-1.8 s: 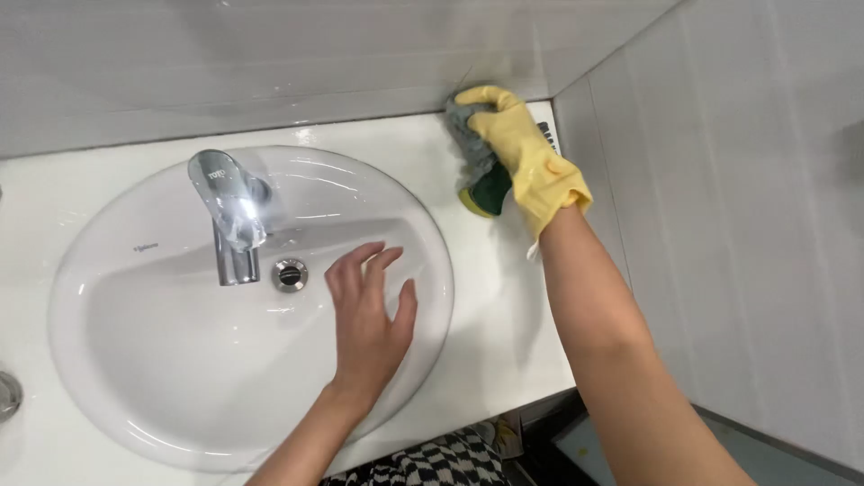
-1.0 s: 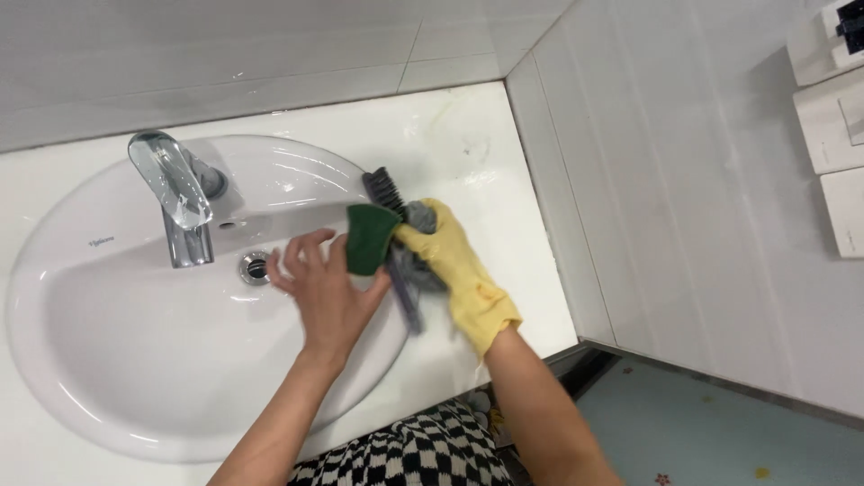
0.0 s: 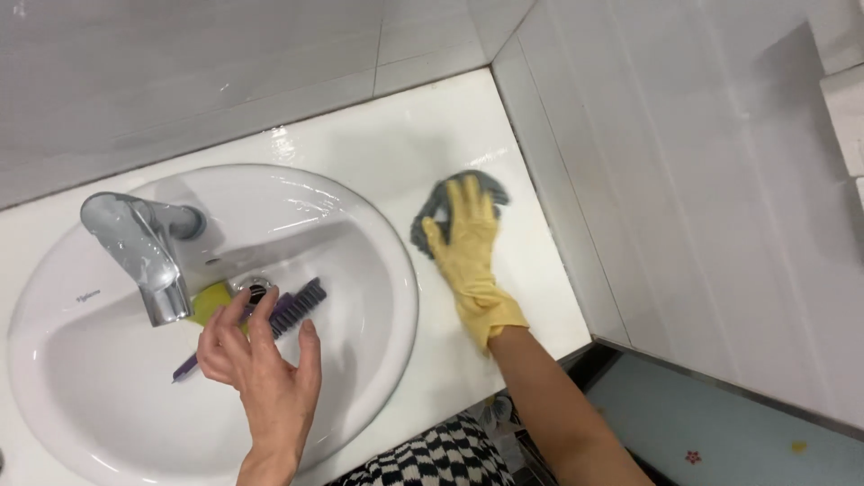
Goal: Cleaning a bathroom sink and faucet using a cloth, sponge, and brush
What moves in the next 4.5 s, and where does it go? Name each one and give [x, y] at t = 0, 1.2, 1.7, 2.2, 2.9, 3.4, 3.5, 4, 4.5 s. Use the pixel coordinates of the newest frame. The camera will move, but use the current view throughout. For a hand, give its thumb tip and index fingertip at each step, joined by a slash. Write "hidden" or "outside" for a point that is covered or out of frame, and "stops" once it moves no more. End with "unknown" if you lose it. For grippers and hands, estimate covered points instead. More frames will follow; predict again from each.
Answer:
gray cleaning cloth: [452, 207] [462, 64] [417, 75] [512, 12] [324, 150] [228, 347] [237, 339] [252, 343] [253, 342]
chrome faucet lever: [128, 239] [128, 239] [128, 239] [128, 239] [87, 237] [131, 242] [132, 250] [179, 227] [191, 225]
left hand: [302, 324]/[276, 295] [173, 337]/[115, 293] [216, 299]/[170, 265] [201, 310]/[144, 260] [157, 254]/[124, 263] [183, 251]/[164, 253] [201, 254]/[188, 242] [224, 236]/[208, 247] [236, 239]/[213, 253]
right hand: [427, 220]/[449, 184] [445, 60]/[482, 64] [388, 84]/[422, 85] [497, 49]/[513, 5] [338, 171]/[307, 158] [193, 346]/[208, 327] [218, 320]/[229, 310] [239, 324]/[229, 323] [246, 326]/[228, 312]

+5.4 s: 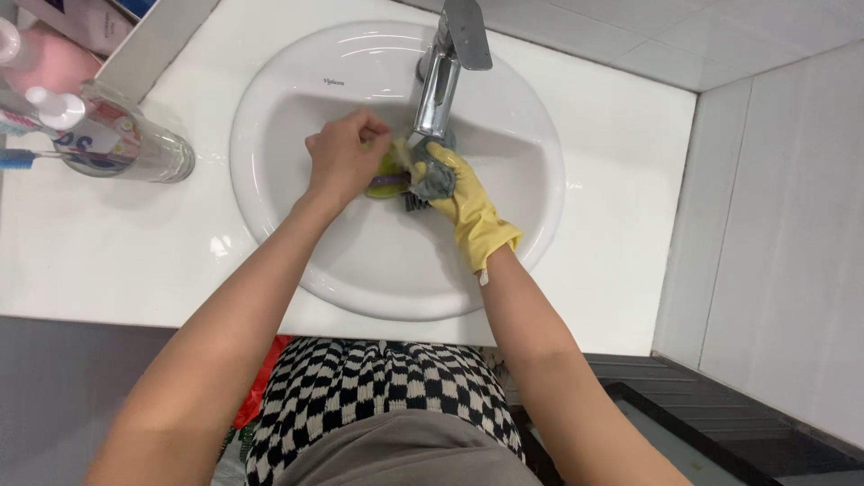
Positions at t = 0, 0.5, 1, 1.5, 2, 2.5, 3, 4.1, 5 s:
gray cleaning cloth: [432, 175] [420, 165] [426, 152] [396, 142] [406, 161] [392, 152] [410, 194] [526, 145] [551, 168]
chrome faucet lever: [467, 34] [467, 34] [467, 34] [467, 34] [467, 34] [467, 34] [446, 50] [419, 33] [419, 33]
left hand: [389, 137]/[386, 134] [401, 131]/[403, 138] [411, 150]/[408, 150] [390, 182]/[403, 165] [419, 147]/[412, 150] [391, 141]/[384, 103] [412, 129]/[472, 66] [375, 171]/[379, 83] [403, 195]/[411, 136]
right hand: [426, 146]/[426, 141] [422, 124]/[408, 145] [400, 145]/[406, 143] [384, 137]/[390, 118] [391, 131]/[386, 139] [394, 130]/[387, 129] [428, 134]/[408, 131] [498, 170]/[520, 123] [542, 188]/[538, 156]

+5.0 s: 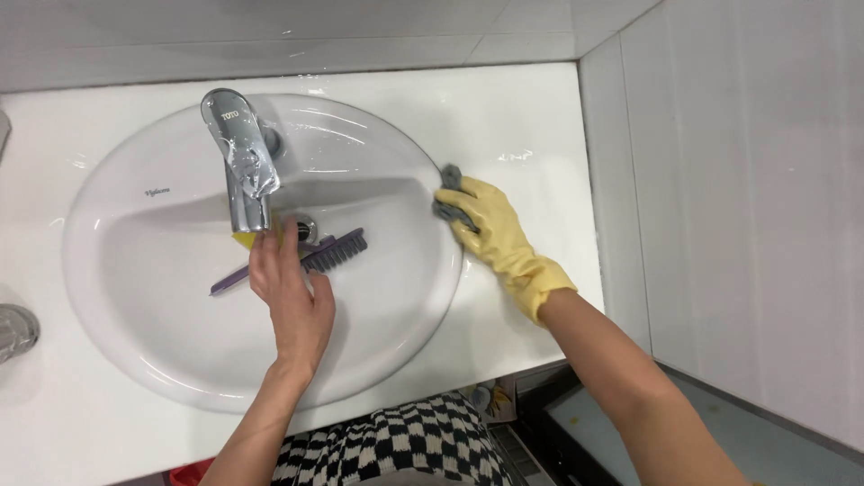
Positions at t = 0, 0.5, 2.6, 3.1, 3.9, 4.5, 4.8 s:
gray cleaning cloth: [452, 200] [341, 88] [591, 204] [584, 143] [571, 39] [545, 60] [557, 140]
left hand: [309, 277]/[293, 222] [338, 288]/[325, 233] [416, 286]/[424, 240] [412, 271]/[414, 224] [415, 139]/[415, 84] [436, 159]/[433, 110] [464, 180]/[463, 132]
right hand: [450, 221]/[435, 193] [348, 105]/[339, 78] [606, 245]/[603, 204] [594, 68]/[595, 44] [553, 30]/[594, 30] [510, 73]/[532, 55] [535, 166]/[557, 140]

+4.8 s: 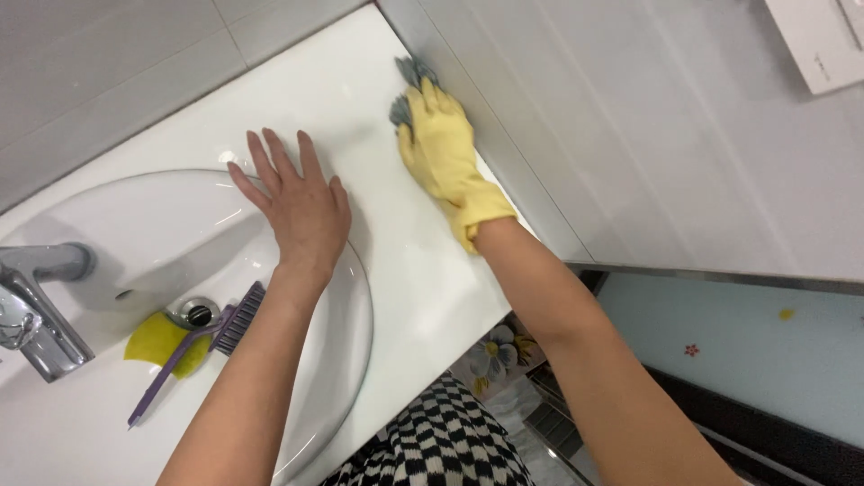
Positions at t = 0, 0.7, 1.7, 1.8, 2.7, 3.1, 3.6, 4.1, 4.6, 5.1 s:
gray cleaning cloth: [410, 92] [335, 136] [500, 225] [492, 216] [447, 182] [362, 287] [373, 258] outside [284, 393] [393, 239]
left hand: [331, 182]/[300, 136] [311, 203]/[298, 158] [313, 224]/[296, 185] [312, 225]/[296, 185] [288, 257]/[259, 220] [249, 294]/[230, 262] [213, 321]/[194, 296] [5, 399]/outside [53, 360]/[26, 337] [79, 302]/[55, 274]
right hand: [405, 129]/[410, 92] [339, 180]/[333, 143] [509, 255]/[514, 223] [500, 246]/[507, 213] [463, 215]/[447, 189] [367, 288]/[355, 250] [368, 287]/[365, 260] outside [334, 379]/[301, 405] [401, 255]/[390, 251]

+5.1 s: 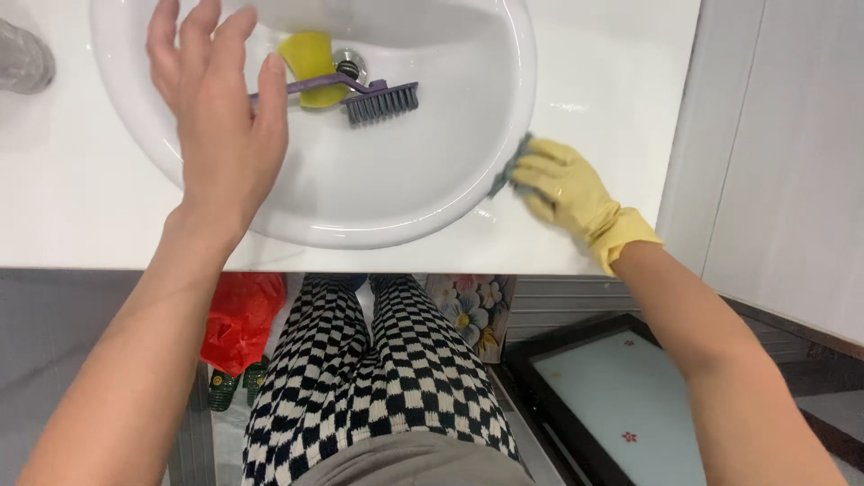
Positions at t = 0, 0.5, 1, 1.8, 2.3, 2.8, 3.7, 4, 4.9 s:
gray cleaning cloth: [516, 167] [377, 48] [311, 138] [352, 152] [327, 159] [343, 162] [323, 112] [316, 108] [373, 161]
chrome faucet lever: hidden [203, 6] [253, 4] [323, 15] [323, 15] [323, 15] [323, 15] [323, 15] [278, 5]
left hand: [267, 62]/[257, 20] [167, 2]/[150, 14] outside/[215, 10] [265, 50]/[297, 45] [258, 84]/[286, 72] [312, 137]/[318, 122] [322, 144]/[314, 125] [303, 126]/[297, 96] [307, 39]/[329, 63]
right hand: [513, 187]/[507, 177] [403, 23]/[386, 8] [311, 116]/[294, 103] [374, 124]/[362, 115] [325, 140]/[318, 136] [337, 135]/[341, 127] [343, 149]/[328, 146] [357, 156]/[347, 155] [355, 139]/[364, 107]

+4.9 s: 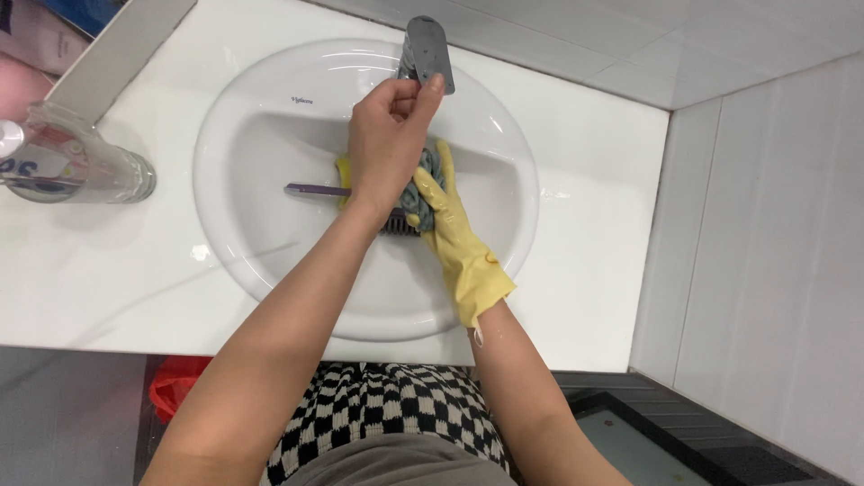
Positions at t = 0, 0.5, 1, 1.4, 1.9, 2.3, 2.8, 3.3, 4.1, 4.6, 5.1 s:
gray cleaning cloth: [423, 189] [406, 206] [417, 28] [371, 54] [347, 130] [197, 108] [390, 269] [396, 263] [337, 112] [367, 238] [367, 238]
purple scrub brush: [365, 201] [365, 201] [365, 201] [365, 201] [365, 201] [365, 201] [365, 201] [365, 201] [336, 176] [330, 175] [383, 184]
chrome faucet lever: [429, 54] [385, 55] [385, 55] [385, 55] [385, 55] [385, 55] [385, 55] [385, 55] [368, 40] [379, 39] [379, 39]
left hand: [437, 81]/[432, 103] [330, 181]/[340, 197] [343, 230]/[345, 226] [374, 204]/[379, 198] [355, 205]/[350, 191] [276, 219]/[263, 201] [201, 266]/[172, 250] [337, 218]/[342, 182] [310, 215]/[315, 220] [303, 221]/[305, 211] [364, 158]/[369, 157]
right hand: [416, 167]/[423, 145] [413, 175]/[415, 192] [432, 55]/[443, 23] [405, 53]/[395, 46] [367, 141]/[367, 107] [200, 113]/[184, 89] [377, 297]/[362, 271] [388, 265]/[387, 252] [366, 72]/[381, 48] [361, 191]/[370, 179] [366, 191]/[376, 171]

